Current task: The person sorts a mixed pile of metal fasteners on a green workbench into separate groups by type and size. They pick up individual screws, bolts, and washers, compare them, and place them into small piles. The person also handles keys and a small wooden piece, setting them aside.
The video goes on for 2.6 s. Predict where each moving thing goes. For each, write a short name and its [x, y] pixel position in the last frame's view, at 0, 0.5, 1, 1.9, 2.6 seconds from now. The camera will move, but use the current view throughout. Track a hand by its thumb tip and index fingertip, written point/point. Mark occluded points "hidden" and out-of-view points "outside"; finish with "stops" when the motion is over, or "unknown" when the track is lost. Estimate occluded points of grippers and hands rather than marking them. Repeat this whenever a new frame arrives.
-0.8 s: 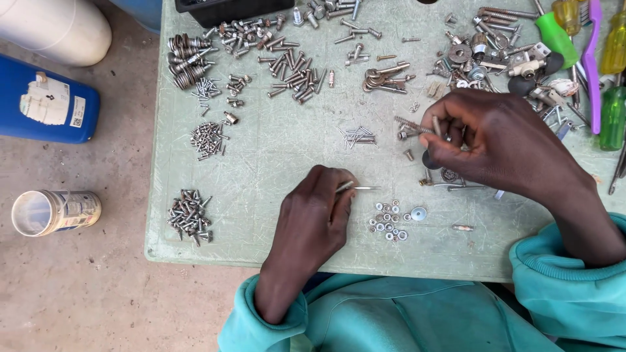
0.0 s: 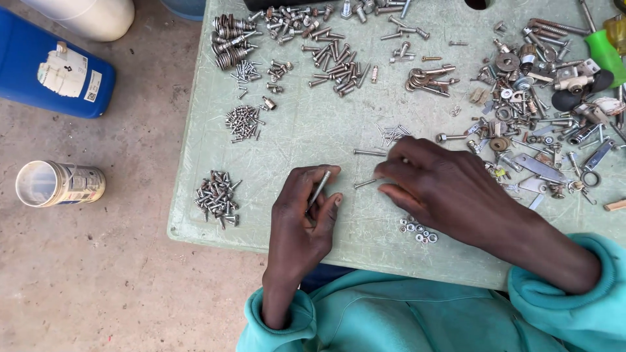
long steel bolt: [319, 189] [314, 197] [316, 190] [351, 180] [337, 189]
long pointed screw: hidden [404, 176] [404, 176] [433, 184] [339, 165]
thin steel bolt: [366, 183] [412, 183] stops
rusty screw: [431, 167] [417, 191] stops
left hand: [337, 194]/[338, 172] [325, 195]/[332, 182] [323, 183]/[337, 179] [311, 164]/[372, 151] [345, 176]/[357, 149]
right hand: [383, 192]/[381, 176] [406, 78]/[411, 52] [432, 201]/[426, 167] [459, 173]/[449, 141] [451, 176]/[440, 155]

